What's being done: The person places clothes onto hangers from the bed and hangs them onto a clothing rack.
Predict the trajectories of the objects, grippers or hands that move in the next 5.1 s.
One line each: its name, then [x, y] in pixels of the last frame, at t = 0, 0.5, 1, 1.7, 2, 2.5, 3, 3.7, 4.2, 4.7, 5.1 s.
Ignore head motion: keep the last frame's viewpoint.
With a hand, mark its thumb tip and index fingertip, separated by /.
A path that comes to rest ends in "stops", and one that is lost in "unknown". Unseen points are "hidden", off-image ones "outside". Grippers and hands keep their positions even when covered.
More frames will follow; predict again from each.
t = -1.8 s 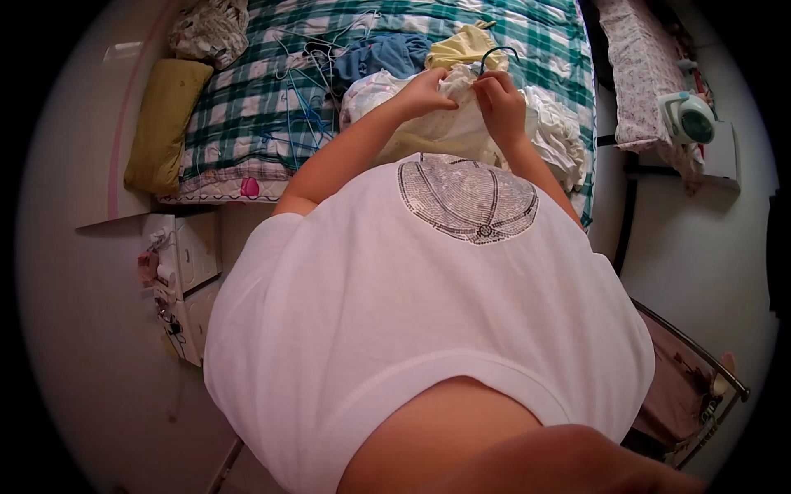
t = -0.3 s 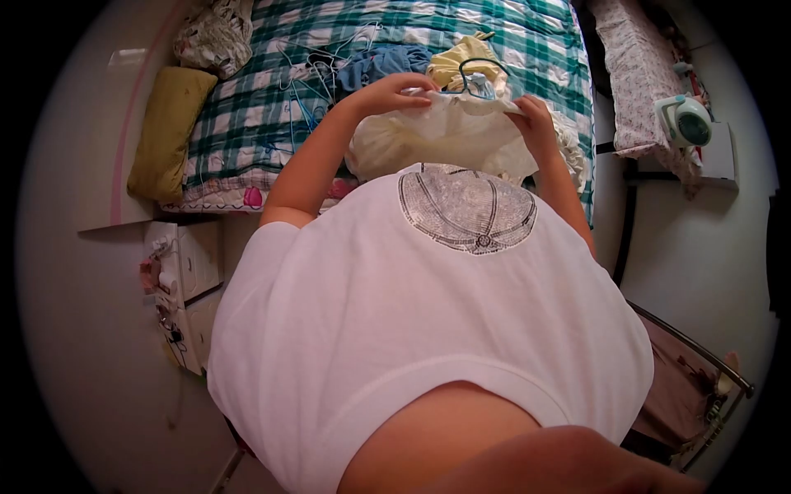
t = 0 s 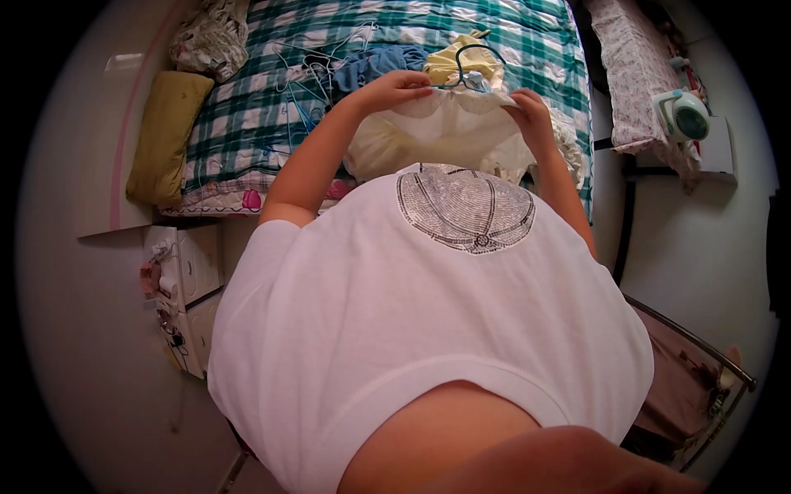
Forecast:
white blouse with black bows: [442, 128] [436, 125] [439, 128] [443, 127] [444, 132] [421, 143] [435, 142] [453, 144] [432, 142] [438, 133] [438, 123]
blue hanger: [463, 82] [464, 73] [467, 75] [487, 76] [469, 76] [438, 58] [461, 92] [498, 71] [461, 66] [467, 61] [466, 57]
left hand: [432, 92]/[427, 96] [429, 78]/[415, 78] [428, 78]/[422, 75] [423, 73]/[430, 65] [441, 95]/[445, 87] [447, 74]/[449, 72] [404, 88]/[424, 69] [411, 92]/[405, 94] [406, 85]/[399, 83] [415, 78]/[410, 73] [417, 74]/[410, 66]
right hand: [505, 105]/[507, 101] [492, 120]/[494, 113] [496, 107]/[505, 107] [512, 103]/[532, 111] [501, 97]/[514, 100] [430, 106]/[436, 93] [493, 133]/[498, 127] [537, 101]/[541, 104] [488, 97]/[493, 82] [433, 124]/[445, 120] [474, 108]/[477, 102]

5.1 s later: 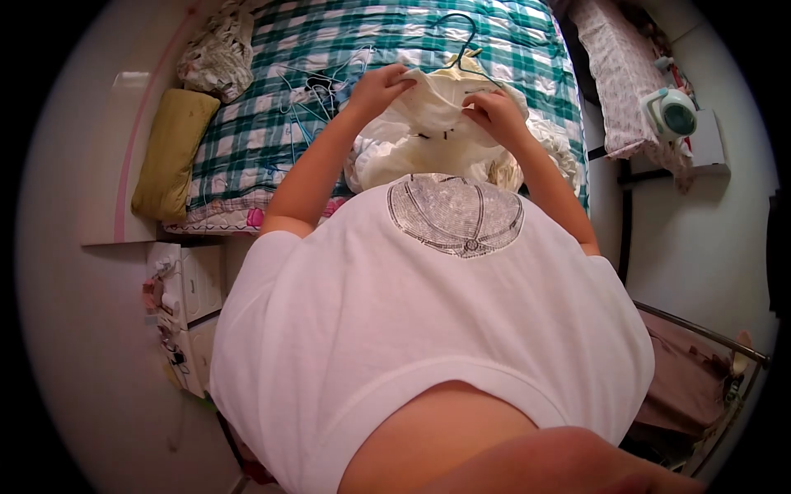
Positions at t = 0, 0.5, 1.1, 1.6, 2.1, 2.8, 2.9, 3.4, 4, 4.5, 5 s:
white blouse with black bows: [435, 130] [438, 137] [451, 136] [442, 136] [427, 132] [444, 132] [444, 129] [436, 130] [439, 153] [479, 153] [539, 230]
blue hanger: [457, 67] [453, 81] [492, 67] [437, 64] [404, 66] [391, 63] [387, 62] [387, 63] [442, 101] [545, 104] [639, 249]
left hand: [413, 85]/[408, 79] [406, 92]/[402, 87] [400, 95]/[382, 67] [402, 86]/[403, 77] [379, 96]/[379, 90] [375, 90]/[376, 89] [373, 87]/[372, 87] [371, 88]/[371, 85] [400, 114]/[403, 105] [428, 93]/[424, 70] [540, 140]/[547, 127]
right hand: [468, 113]/[470, 108] [489, 110]/[497, 107] [529, 97]/[536, 106] [488, 121]/[523, 105] [444, 150]/[454, 145] [503, 133]/[506, 114] [504, 141]/[506, 123] [494, 139]/[501, 128] [494, 134]/[494, 128] [570, 163]/[573, 170] [616, 303]/[609, 311]

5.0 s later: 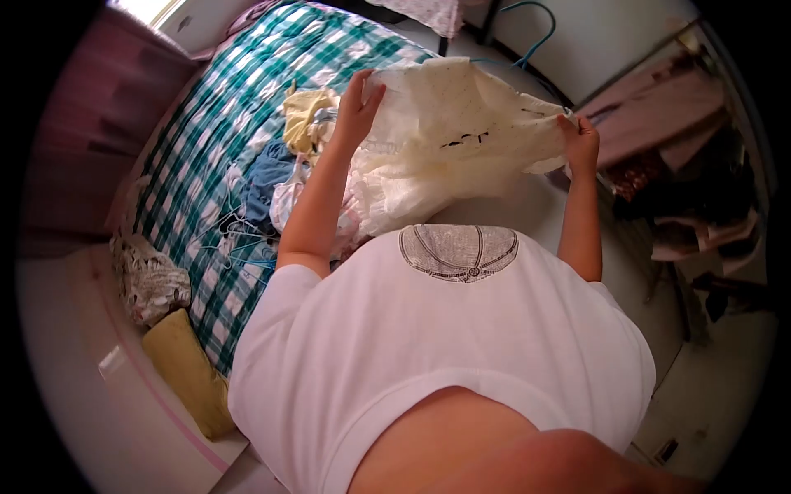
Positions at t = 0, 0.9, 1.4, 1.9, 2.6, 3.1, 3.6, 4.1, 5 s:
white blouse with black bows: [451, 138] [665, 317] [683, 307] [703, 273] [716, 294] [719, 313] [749, 304] [754, 279] [750, 282]
blue hanger: [522, 64] [669, 269] [687, 276] [706, 260] [717, 289] [726, 295] [757, 282] [766, 246] [763, 247]
left hand: [380, 89]/[374, 76] [649, 253]/[655, 241] [677, 263]/[672, 256] [702, 246]/[700, 240] [713, 261]/[713, 259] [732, 280]/[735, 280] [749, 259]/[755, 258] [749, 257]/[754, 255] [743, 258]/[749, 257]
right hand: [557, 114]/[561, 124] [672, 307]/[672, 310] [690, 311]/[691, 308] [699, 297]/[695, 303] [708, 317]/[705, 321] [718, 320]/[716, 316] [752, 289]/[751, 284] [758, 256]/[756, 251] [746, 260]/[748, 256]

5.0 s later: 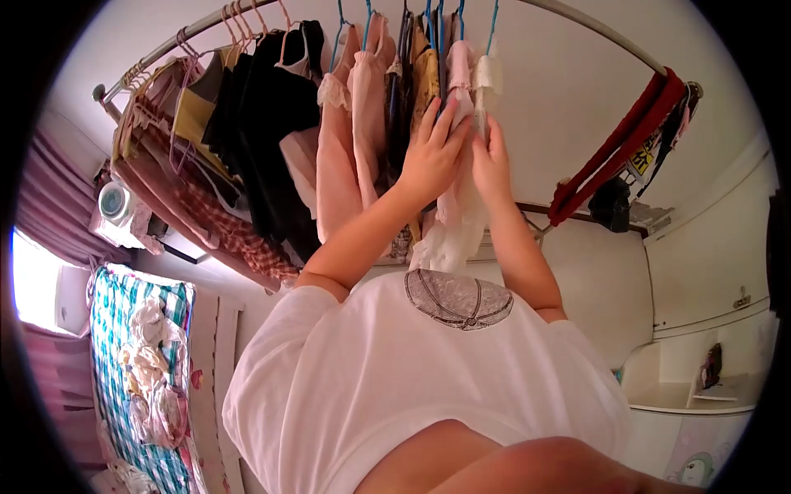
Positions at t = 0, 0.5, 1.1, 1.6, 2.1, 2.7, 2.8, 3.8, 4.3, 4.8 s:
white blouse with black bows: [470, 185] [446, 218] [446, 218] hidden hidden hidden hidden hidden hidden hidden
pastel patterned strap dress: [161, 415] [161, 415] [161, 415] [161, 415] [161, 415] [161, 415] [161, 415] [160, 418] [146, 415] [124, 393]
left hand: [457, 146]/[466, 121] [392, 258]/[388, 231] [193, 380]/[171, 374] [175, 421]/[158, 422] [146, 403]/[135, 406] [141, 415]/[133, 418] [139, 421]/[132, 422] [146, 425]/[134, 424] [122, 402]/[121, 397] [103, 410]/[101, 405]
right hand: [478, 133]/[483, 113] [394, 244]/[398, 221] [194, 375]/[178, 351] unknown

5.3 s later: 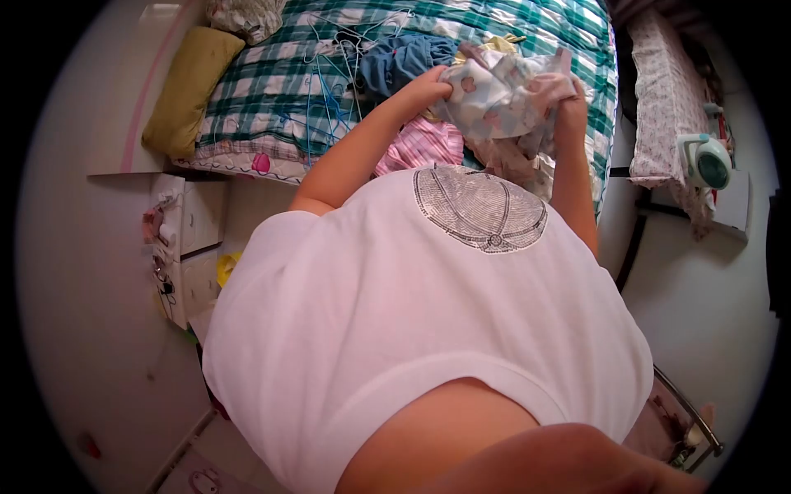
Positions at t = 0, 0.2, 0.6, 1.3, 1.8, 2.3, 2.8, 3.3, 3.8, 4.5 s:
pastel patterned strap dress: [504, 105] [485, 122] [466, 129] [448, 132] [456, 130] [457, 144] [450, 154] [432, 146] [432, 156] [431, 157]
left hand: [452, 93]/[463, 77] [459, 105]/[454, 105] [461, 81]/[473, 88] [466, 106]/[476, 97] [431, 84]/[433, 81] [442, 97]/[455, 92] [388, 101]/[401, 102] [414, 76]/[425, 72] [404, 126]/[412, 124] [366, 132]/[362, 131]
right hand: [556, 86]/[550, 78] [530, 101]/[522, 87] [477, 115]/[468, 104] [475, 107]/[469, 96] [509, 114]/[508, 111] [518, 122]/[494, 113] [524, 121]/[512, 124] [507, 105]/[491, 99] [428, 111]/[432, 107] [453, 129]/[459, 126]

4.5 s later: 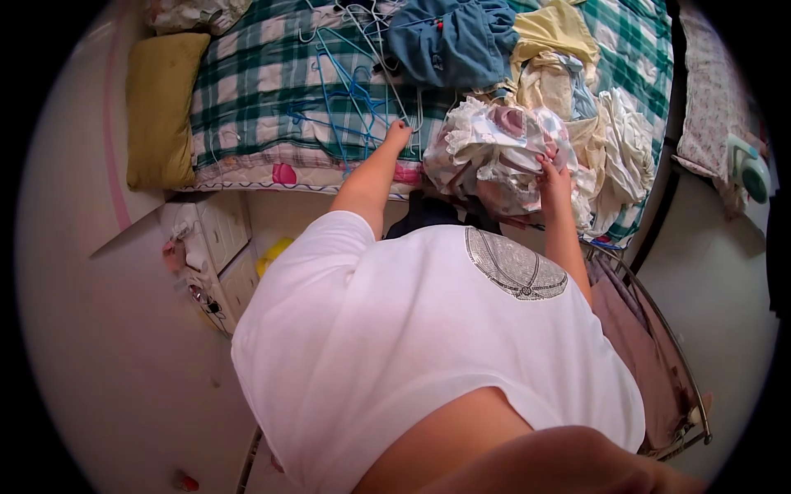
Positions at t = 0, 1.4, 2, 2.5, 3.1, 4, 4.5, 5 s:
pastel patterned strap dress: [494, 154] [502, 167] [505, 178] [505, 186] [521, 195] [539, 181] [533, 200] [519, 192]
white hanger: [395, 80] [372, 78] [432, 97] [460, 138] [545, 156] [568, 103] [556, 134] [555, 160]
left hand: [412, 126]/[404, 123] [373, 115]/[367, 112] [420, 156]/[404, 153] [459, 180]/[440, 185] [513, 207]/[508, 196] [518, 167]/[508, 145] [564, 175]/[564, 173] [483, 135]/[496, 119]
right hand: [543, 161]/[547, 152] [547, 170]/[546, 161] [555, 176]/[554, 169] [556, 182]/[555, 176] [615, 166]/[582, 154] [607, 154]/[610, 151] [595, 164]/[590, 156] [608, 177]/[607, 184]

